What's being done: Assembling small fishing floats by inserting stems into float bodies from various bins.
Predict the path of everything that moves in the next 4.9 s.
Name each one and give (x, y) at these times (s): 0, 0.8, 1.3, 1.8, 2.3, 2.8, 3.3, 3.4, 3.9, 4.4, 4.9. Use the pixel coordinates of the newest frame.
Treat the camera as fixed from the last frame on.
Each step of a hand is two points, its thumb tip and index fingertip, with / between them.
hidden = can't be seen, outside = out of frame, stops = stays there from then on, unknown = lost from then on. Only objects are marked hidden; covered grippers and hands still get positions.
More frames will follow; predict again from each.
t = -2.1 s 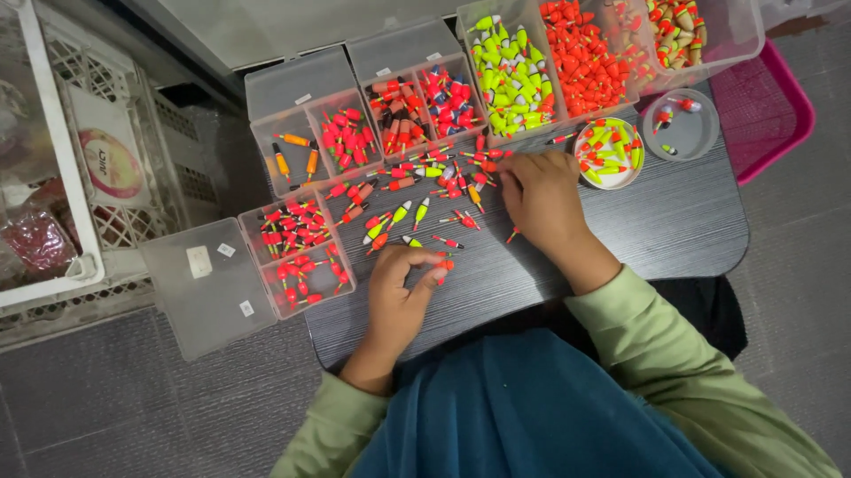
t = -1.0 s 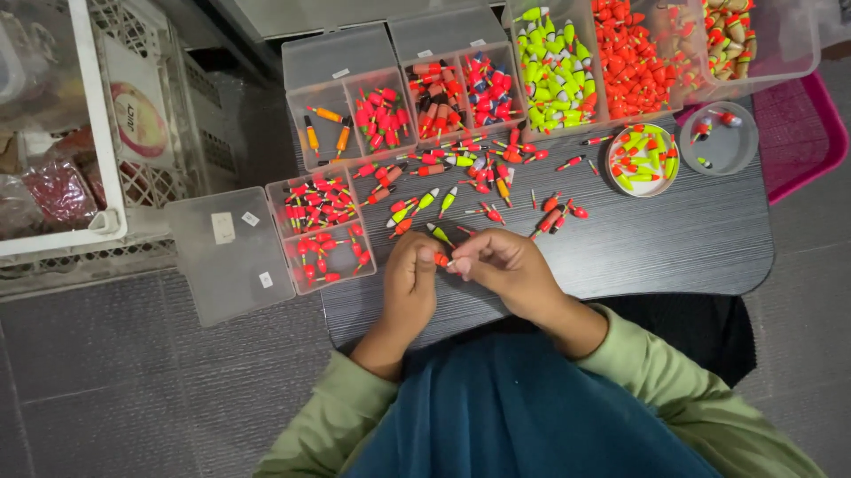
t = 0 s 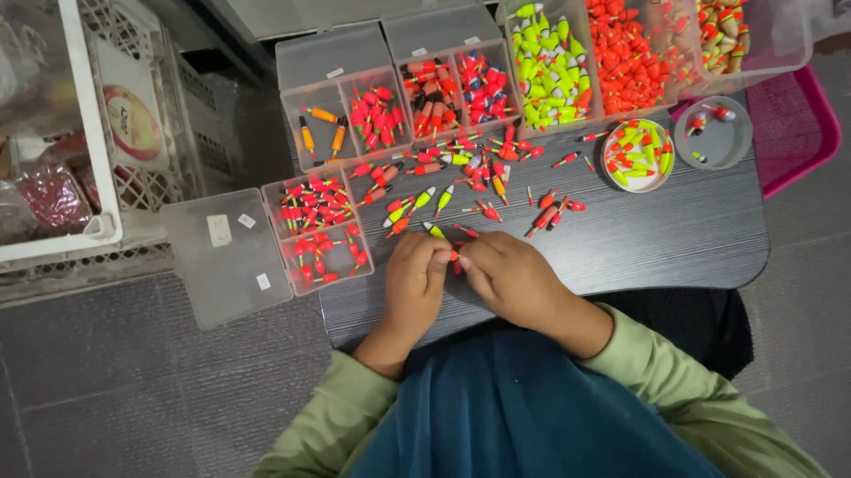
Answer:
orange float body: (452, 255) (464, 253) (463, 253) (470, 235) (525, 170) (585, 98) hidden hidden hidden hidden hidden
orange float body: (547, 200) (547, 200) (547, 200) (547, 200) (547, 200) (547, 200) (547, 200) (547, 200) (530, 199) (504, 224) (476, 252)
long orange and black float: (544, 218) (544, 218) (544, 218) (544, 218) (544, 218) (544, 218) (544, 218) (544, 218) (527, 210) (537, 206) (537, 206)
left hand: (449, 250)/(453, 257) (467, 257)/(464, 251) (469, 260)/(468, 248) (465, 256)/(464, 234) (463, 260)/(464, 227) (467, 260)/(472, 238) (469, 259)/(473, 242) (469, 258)/(474, 242) (464, 251)/(477, 241) (474, 253)/(467, 252) (484, 258)/(475, 242)
right hand: (465, 257)/(460, 255) (478, 254)/(470, 261) (477, 257)/(470, 260) (491, 236)/(485, 236) (613, 136)/(615, 136) (592, 112)/(598, 93) (626, 84)/(653, 42) (609, 134)/(617, 105) (531, 209)/(528, 193) (476, 254)/(473, 245) (488, 251)/(481, 238)

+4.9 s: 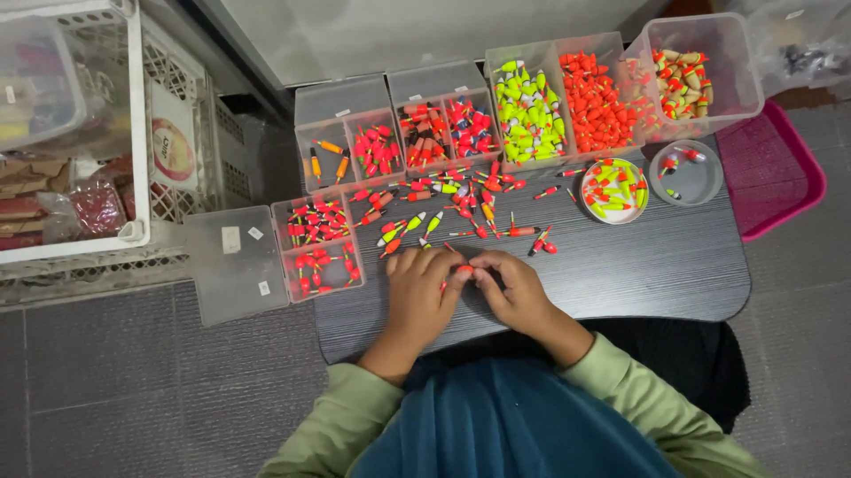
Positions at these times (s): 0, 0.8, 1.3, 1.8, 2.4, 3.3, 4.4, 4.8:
left hand: (473, 275)/(465, 262) (469, 272)/(463, 266) (469, 272)/(462, 265) (468, 271)/(463, 258) (453, 267)/(455, 252) (471, 291)/(468, 290) (475, 294)/(477, 289) (477, 290)/(475, 288)
right hand: (479, 272)/(473, 260) (475, 273)/(471, 262) (475, 273)/(472, 262) (479, 268)/(477, 258) (507, 195)/(503, 181) (483, 292)/(479, 280) (489, 296)/(488, 283) (489, 296)/(488, 285)

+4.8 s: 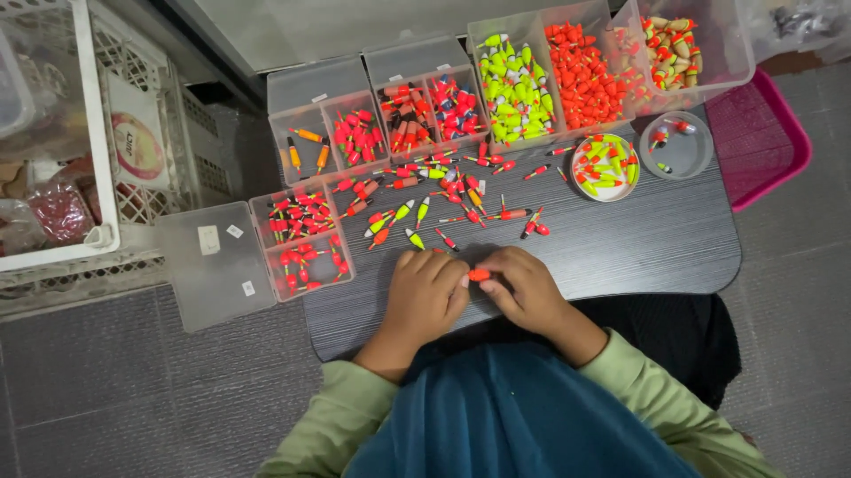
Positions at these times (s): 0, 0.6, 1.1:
left hand: (468, 275)/(466, 273) (472, 274)/(469, 267) (373, 247)/(361, 233)
right hand: (482, 281)/(480, 268) (481, 276)/(482, 265) (579, 125)/(611, 93)

